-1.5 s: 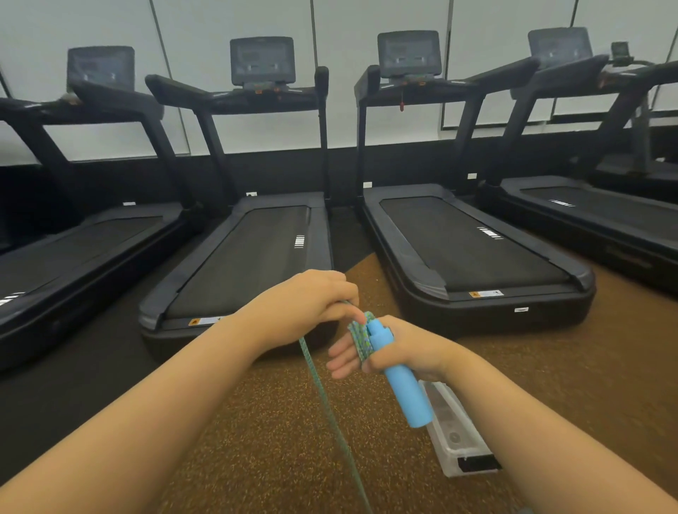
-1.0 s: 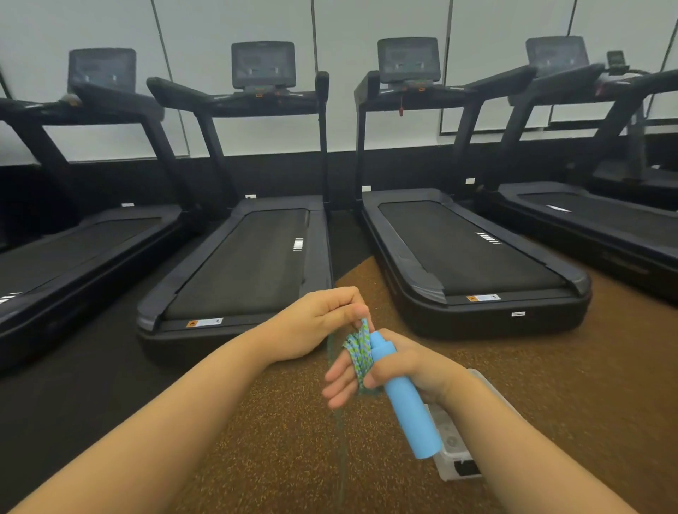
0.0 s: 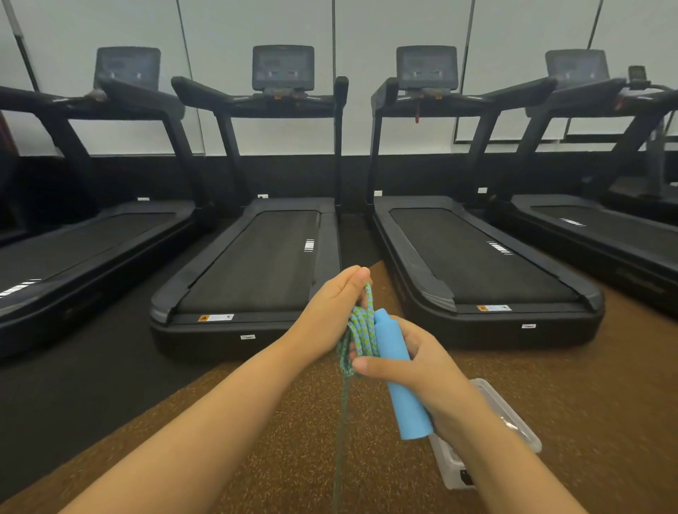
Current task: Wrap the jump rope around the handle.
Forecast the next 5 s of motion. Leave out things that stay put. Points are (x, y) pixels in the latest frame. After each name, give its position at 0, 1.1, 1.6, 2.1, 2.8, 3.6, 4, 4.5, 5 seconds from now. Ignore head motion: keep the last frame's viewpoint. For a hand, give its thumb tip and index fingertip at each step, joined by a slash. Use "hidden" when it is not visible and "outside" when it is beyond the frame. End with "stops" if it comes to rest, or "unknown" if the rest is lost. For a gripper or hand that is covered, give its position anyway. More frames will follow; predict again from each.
green jump rope with blue handles: (366, 339) (390, 308) (379, 325) (381, 314) (391, 304) (369, 356) (358, 358) (359, 341) (370, 312)
left hand: (370, 267)/(364, 299) (347, 296)/(358, 345) (371, 320)/(387, 331) (366, 315)/(377, 344) (385, 359)/(388, 388) (372, 329)/(362, 339) (369, 318)/(364, 330) (359, 303)/(356, 339) (370, 340)/(373, 367)
right hand: (350, 369)/(352, 336) (379, 304)/(396, 300) (362, 323)/(358, 321) (369, 321)/(356, 300) (381, 303)/(372, 283) (366, 366)/(345, 347) (357, 373)/(335, 355) (352, 333)/(340, 334) (352, 316)/(358, 307)

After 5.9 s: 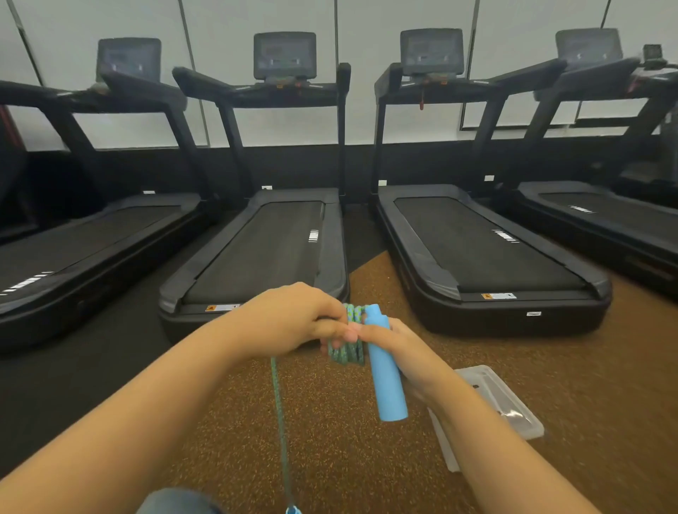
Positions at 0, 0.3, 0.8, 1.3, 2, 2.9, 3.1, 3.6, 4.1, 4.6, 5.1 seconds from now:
green jump rope with blue handles: (352, 339) (335, 356) (342, 348) (354, 339) (368, 311) (352, 368) (346, 377) (345, 367) (357, 318) (376, 313) (383, 331)
left hand: (359, 329)/(335, 344) (357, 311)/(336, 325) (355, 300)/(340, 320) (346, 317)/(346, 344) (380, 363)/(377, 390) (370, 336)/(348, 347) (367, 319)/(344, 333) (363, 298)/(345, 329) (369, 348)/(365, 362) (385, 352)/(370, 379) (389, 344)/(370, 328)
right hand: (344, 331)/(340, 333) (334, 368)/(316, 355) (349, 371)/(325, 352) (359, 365)/(335, 342) (378, 321)/(354, 305) (367, 381)/(340, 367) (361, 391)/(342, 373) (364, 386)/(329, 356) (370, 348)/(348, 321) (402, 322)/(385, 314) (396, 335)/(375, 325)

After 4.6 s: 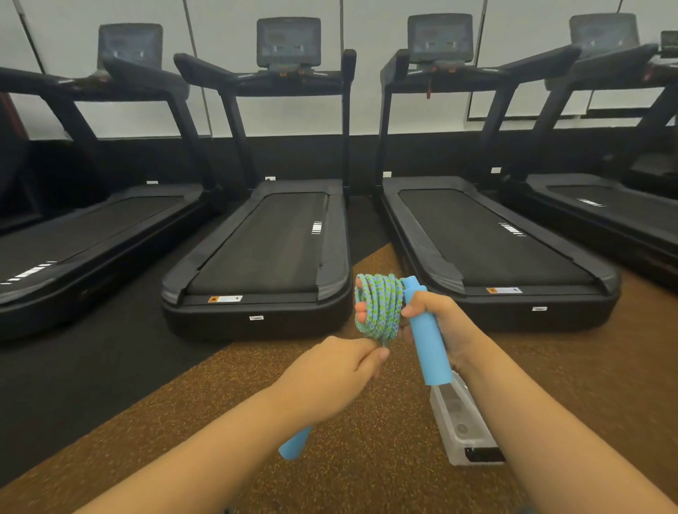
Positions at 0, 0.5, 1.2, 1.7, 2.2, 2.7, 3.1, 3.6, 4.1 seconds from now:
green jump rope with blue handles: (380, 307) (387, 326) (363, 355) (361, 360) (355, 352) (355, 350) (366, 348) (374, 359) (364, 345)
left hand: (389, 348)/(373, 376) (394, 341)/(374, 324) (392, 340)/(386, 323) (352, 372)/(388, 327) (371, 328)/(370, 321) (373, 321)/(375, 316) (387, 319)/(385, 318) (398, 325)/(354, 342) (382, 302)/(363, 321)
right hand: (407, 317)/(389, 309) (401, 331)/(379, 321) (376, 349)/(330, 330) (384, 360)/(342, 351) (357, 316)/(344, 339) (358, 299)/(350, 323) (393, 280)/(366, 315) (381, 289)/(372, 325) (362, 361)/(368, 323)

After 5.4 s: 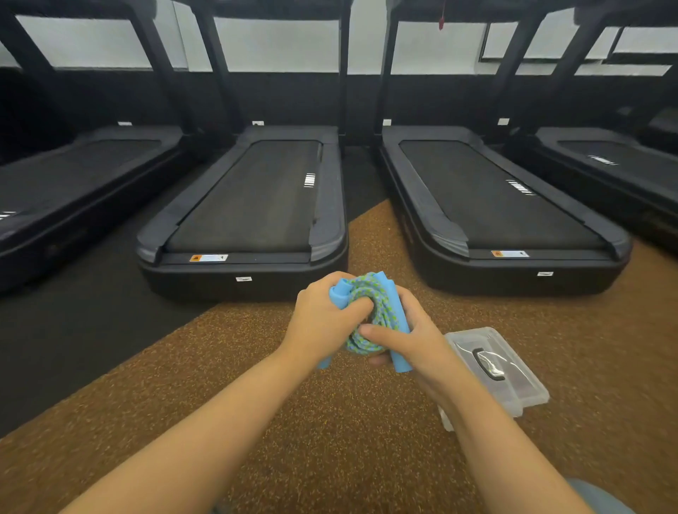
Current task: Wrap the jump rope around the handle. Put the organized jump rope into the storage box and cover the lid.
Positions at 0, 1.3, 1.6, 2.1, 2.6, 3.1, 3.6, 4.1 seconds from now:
green jump rope with blue handles: (367, 316) (352, 346) (345, 351) (323, 353) (340, 364) (345, 377) (328, 402) (299, 427)
clear plastic storage box: (482, 387) (482, 387) (482, 387) (482, 387) (470, 382) (470, 380) (441, 385) (389, 405)
clear box lid with black handle: (497, 367) (497, 367) (497, 367) (497, 367) (497, 367) (496, 368) (462, 359) (389, 369)
left hand: (364, 303)/(366, 297) (371, 332)/(374, 338) (360, 335)/(362, 335) (331, 330)/(337, 329) (344, 340)/(353, 339) (353, 355)/(357, 353) (347, 388)/(342, 386) (306, 430)/(301, 410)
right hand: (359, 337)/(365, 291) (355, 351)/(357, 325) (345, 348)/(354, 324) (405, 361)/(410, 352) (471, 407)/(481, 425) (457, 405)/(462, 413) (455, 431)/(457, 422) (431, 435)/(432, 423)

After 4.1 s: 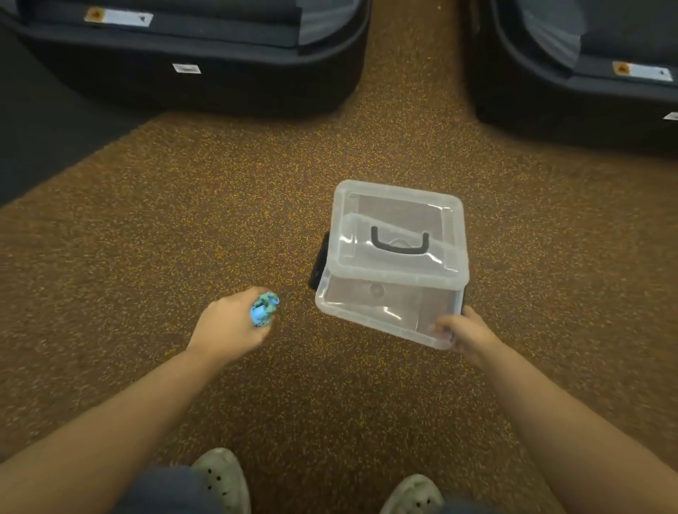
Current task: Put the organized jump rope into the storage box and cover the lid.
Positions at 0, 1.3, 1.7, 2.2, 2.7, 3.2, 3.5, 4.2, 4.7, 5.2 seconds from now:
green jump rope with blue handles: (264, 308) (258, 291) (269, 297) (293, 322) (298, 331) (333, 327) (339, 320) (332, 333) (334, 336) (341, 345)
clear plastic storage box: (390, 284) (350, 338) stops
clear box lid with black handle: (398, 234) (348, 283) (345, 267) (373, 284) (441, 284) (494, 242) (467, 241) (409, 227) (399, 231) (409, 240)
left hand: (272, 313)/(268, 286) (285, 278)/(286, 286) (305, 282)/(299, 268) (328, 304)/(313, 258) (317, 300)/(328, 305) (359, 309)/(346, 300) (359, 325)/(364, 305) (342, 337)/(356, 322) (352, 359)/(366, 305) (359, 354)/(357, 311)
right hand: (437, 329)/(441, 311) (402, 294)/(421, 278) (400, 264)/(397, 256) (431, 274)/(428, 270) (505, 279)/(498, 281) (555, 258)/(554, 259) (527, 259)/(524, 260) (473, 239)/(466, 238) (464, 242)/(456, 240) (474, 253)/(465, 251)

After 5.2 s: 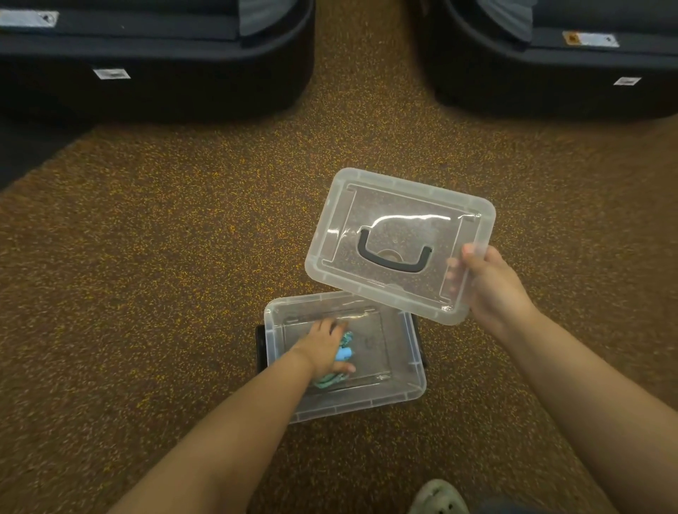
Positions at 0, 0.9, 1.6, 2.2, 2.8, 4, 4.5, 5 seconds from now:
clear box lid with black handle: (399, 245) (390, 256) (368, 288) (358, 341) (340, 346) (344, 349) stops
left hand: (356, 367)/(346, 319) (358, 347)/(352, 324) (232, 297)/(263, 295) (277, 359)/(270, 345) (308, 374)/(276, 345) (289, 333)/(235, 329) (282, 335)/(238, 340) (283, 337)/(281, 347)
right hand: (465, 246)/(455, 244) (456, 251)/(444, 249) (449, 278)/(438, 281) (425, 317)/(417, 301) (393, 325)/(412, 304) (400, 322)/(423, 294) (401, 321)/(418, 332) (394, 332)/(397, 332)

